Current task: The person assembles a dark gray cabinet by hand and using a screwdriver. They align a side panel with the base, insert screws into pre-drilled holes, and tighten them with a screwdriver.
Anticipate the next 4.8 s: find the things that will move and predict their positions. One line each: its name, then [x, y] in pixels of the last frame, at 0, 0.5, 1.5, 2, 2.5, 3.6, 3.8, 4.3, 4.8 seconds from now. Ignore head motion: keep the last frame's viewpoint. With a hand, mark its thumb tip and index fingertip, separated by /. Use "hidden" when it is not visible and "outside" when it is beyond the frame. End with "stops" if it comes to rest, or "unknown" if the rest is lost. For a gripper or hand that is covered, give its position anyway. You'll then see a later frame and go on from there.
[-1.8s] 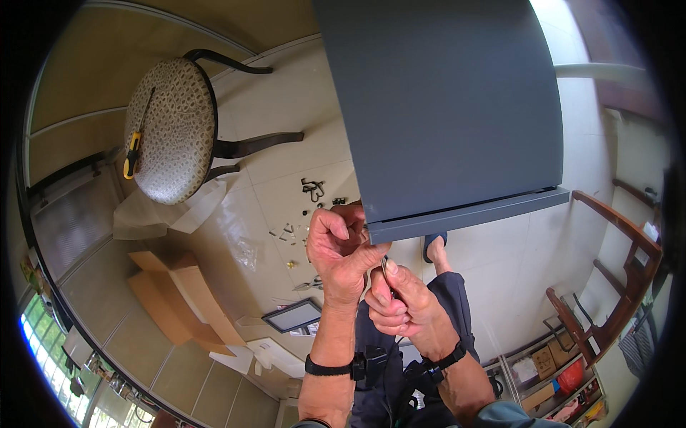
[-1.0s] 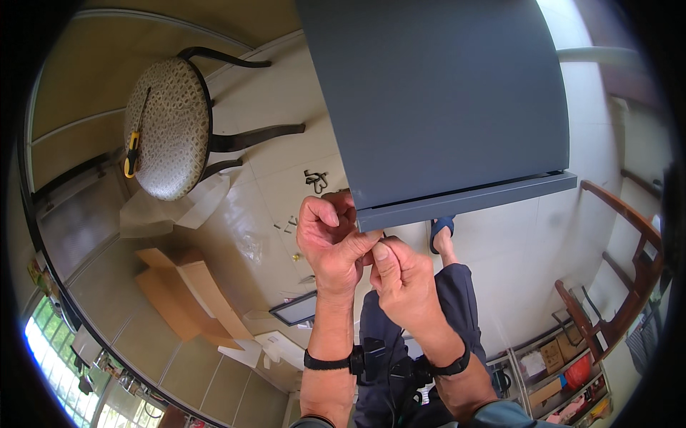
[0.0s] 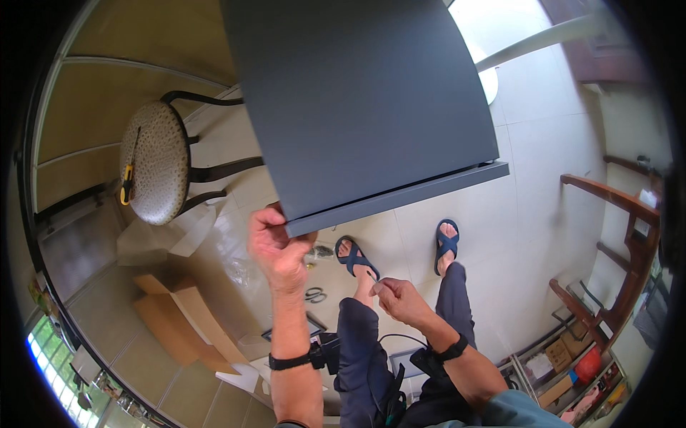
red-handled screwdriver: [383, 287] [420, 279] [445, 281] [473, 234] [469, 236] [469, 236] [469, 231] [462, 219] [472, 237]
left hand: [308, 234]/[279, 221] [301, 277]/[268, 283] [447, 176]/[454, 149] [453, 183]/[459, 150] [451, 178]/[463, 150] [450, 171]/[463, 146] [449, 173]/[471, 151] [454, 174]/[467, 150] [456, 184]/[466, 150]
right hand: [376, 286]/[370, 294] [420, 281]/[406, 273] [445, 280]/[436, 276] [467, 248]/[475, 209] [457, 244]/[473, 207] [462, 242]/[475, 209] [465, 239]/[479, 207] [472, 227]/[448, 220] [476, 220]/[457, 235]

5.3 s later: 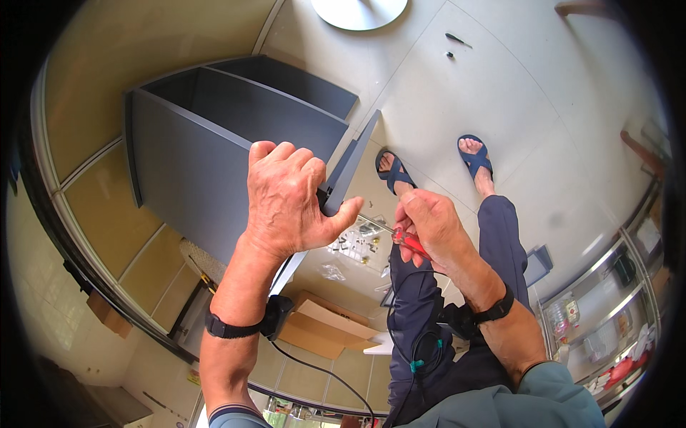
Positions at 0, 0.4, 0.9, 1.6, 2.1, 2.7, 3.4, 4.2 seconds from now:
red-handled screwdriver: [400, 235] [392, 234] [388, 237] [392, 232] [394, 231] [384, 241] [394, 238] [384, 245]
left hand: [359, 204]/[310, 193] [337, 195]/[307, 193] [334, 189]/[305, 189] [349, 204]/[309, 194] [326, 204]/[306, 195] [324, 206]/[306, 196] [347, 199]/[311, 201] [331, 197]/[305, 200]
right hand: [406, 196]/[397, 221] [388, 250]/[387, 228] [384, 239]/[375, 221] [385, 215]/[371, 239] [394, 195]/[388, 217] [389, 241]/[381, 225] [405, 208]/[389, 228] [391, 237]/[364, 228]

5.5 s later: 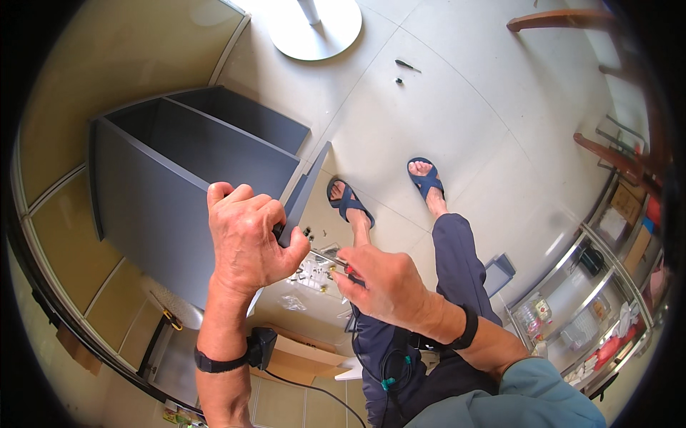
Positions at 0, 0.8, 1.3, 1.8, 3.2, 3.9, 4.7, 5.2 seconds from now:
red-handled screwdriver: [347, 267] [339, 263] [341, 262] [338, 266] [344, 266] [345, 268] [349, 271] [343, 282]
left hand: [285, 231]/[272, 235] [296, 229]/[279, 234] [291, 231]/[275, 236] [289, 230]/[273, 235] [291, 231]/[277, 236] [286, 236]/[272, 238] [289, 234]/[275, 238] [299, 235]/[271, 239]
right hand: [340, 276]/[344, 261] [332, 276]/[327, 257] [337, 271]/[328, 265] [339, 261]/[320, 258] [337, 269]/[331, 249] [335, 258]/[327, 257] [339, 259]/[323, 266] [328, 271]/[322, 288]

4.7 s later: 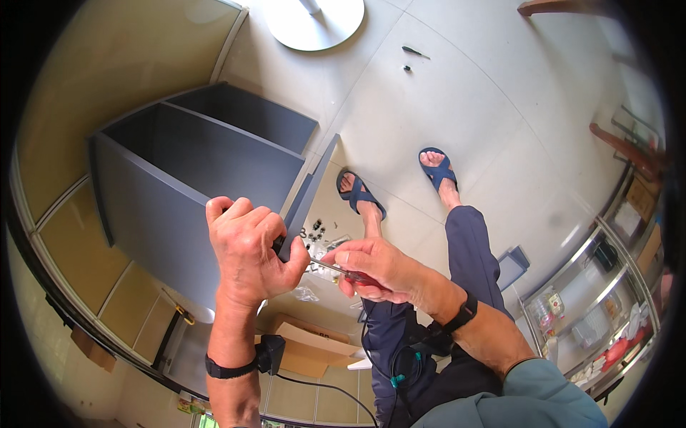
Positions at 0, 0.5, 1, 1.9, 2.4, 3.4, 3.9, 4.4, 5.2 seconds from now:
red-handled screwdriver: [349, 275] [343, 287] [354, 266] [350, 272] [356, 274] [355, 271] [352, 273] [336, 271] [345, 271]
left hand: [286, 240]/[270, 246] [295, 241]/[266, 247] [303, 255]/[302, 234] [317, 246]/[301, 230] [318, 225]/[302, 227] [337, 264]/[300, 252] [335, 257]/[297, 244] [253, 229]/[256, 205] [285, 254]/[285, 218]
right hand: [338, 263]/[323, 270] [327, 276]/[321, 293] [344, 254]/[342, 258] [354, 276]/[332, 262] [347, 275]/[332, 256] [363, 270]/[347, 257] [352, 262]/[332, 266] [347, 283]/[333, 260] [348, 274]/[333, 268]

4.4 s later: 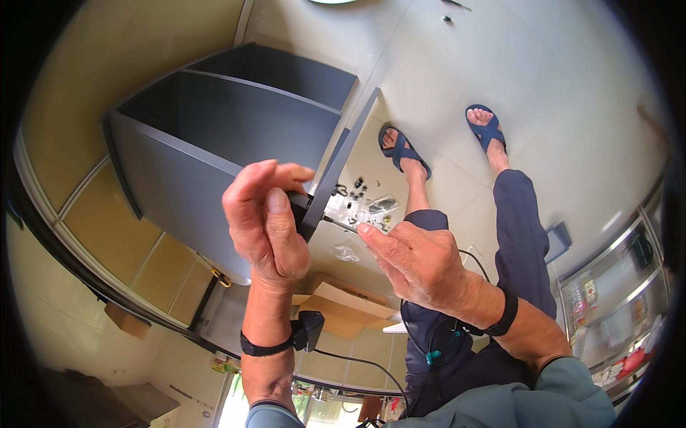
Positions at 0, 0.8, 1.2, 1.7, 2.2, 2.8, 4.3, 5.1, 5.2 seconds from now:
red-handled screwdriver: [371, 238] [381, 237] [388, 239] [389, 241] [386, 248] [383, 245] [416, 239] [453, 218] [454, 219]
left hand: [271, 191]/[273, 164] [310, 219]/[306, 177] [337, 256]/[303, 181] [319, 244]/[292, 216] [314, 238]/[287, 214] [315, 234]/[300, 208] [321, 230]/[304, 203] [507, 272]/[509, 257] [508, 264]/[508, 252]
right hand: [383, 251]/[367, 226] [383, 242]/[368, 234] [390, 250]/[374, 234] [406, 249]/[379, 224] [387, 240]/[368, 259] [381, 254]/[366, 225] [402, 250]/[420, 257] [456, 222]/[464, 218] [457, 221]/[466, 216]

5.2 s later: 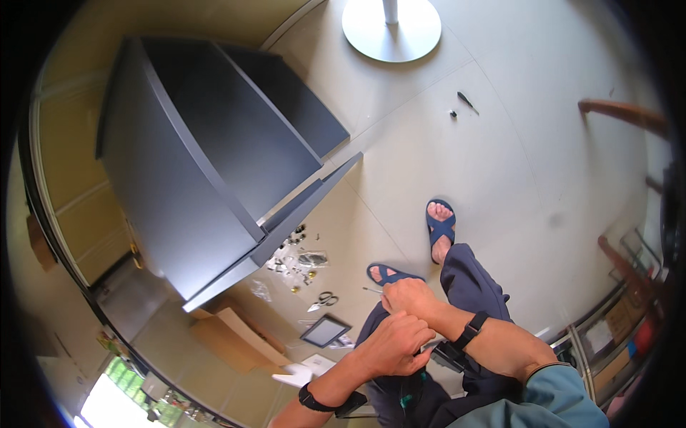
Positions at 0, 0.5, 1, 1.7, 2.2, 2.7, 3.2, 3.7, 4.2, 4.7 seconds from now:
red-handled screwdriver: [384, 293] [373, 287] [365, 291] [356, 283] [335, 299] [316, 273] [331, 215] [404, 196] [402, 219] [402, 219]
left hand: [427, 349]/[430, 338] [444, 317]/[430, 323] [420, 312]/[411, 310] [447, 276]/[446, 273] [439, 297]/[440, 291] [424, 331]/[429, 325] [423, 331]/[429, 324] [415, 321]/[410, 317] [419, 313]/[418, 311] [429, 310]/[424, 304]
right hand: [386, 296]/[396, 295] [383, 292]/[393, 282] [386, 274]/[382, 264] [375, 262]/[369, 260] [354, 283]/[351, 278] [330, 260]/[330, 253] [341, 204]/[345, 197] [415, 190]/[416, 187] [422, 193]/[425, 189] [461, 96]/[463, 92]

